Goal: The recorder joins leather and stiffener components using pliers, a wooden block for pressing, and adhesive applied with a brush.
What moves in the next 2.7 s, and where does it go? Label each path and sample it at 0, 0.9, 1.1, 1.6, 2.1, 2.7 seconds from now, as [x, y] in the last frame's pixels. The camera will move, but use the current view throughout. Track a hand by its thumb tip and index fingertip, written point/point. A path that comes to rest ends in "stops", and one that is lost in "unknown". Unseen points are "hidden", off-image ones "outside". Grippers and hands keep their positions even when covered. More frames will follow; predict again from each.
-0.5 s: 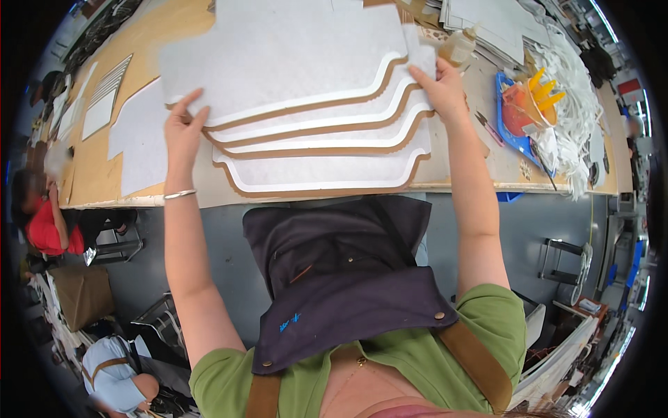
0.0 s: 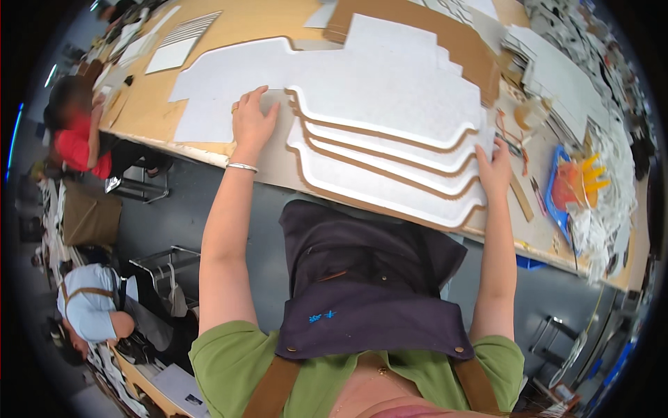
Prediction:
white stiffener panel with brown leather edge: [222, 87] [78, 129] [115, 175] [369, 55] [408, 45] [391, 72]
left hand: [275, 106]/[263, 87] [41, 108]/[37, 113] [46, 106]/[52, 111] [261, 30]/[276, 32] [294, 50]/[287, 45] [298, 74]/[276, 62]
right hand: [477, 149]/[494, 141] [402, 112]/[410, 89] [286, 149]/[295, 113] [453, 62]/[456, 59] [466, 94]/[478, 84] [464, 106]/[470, 104]

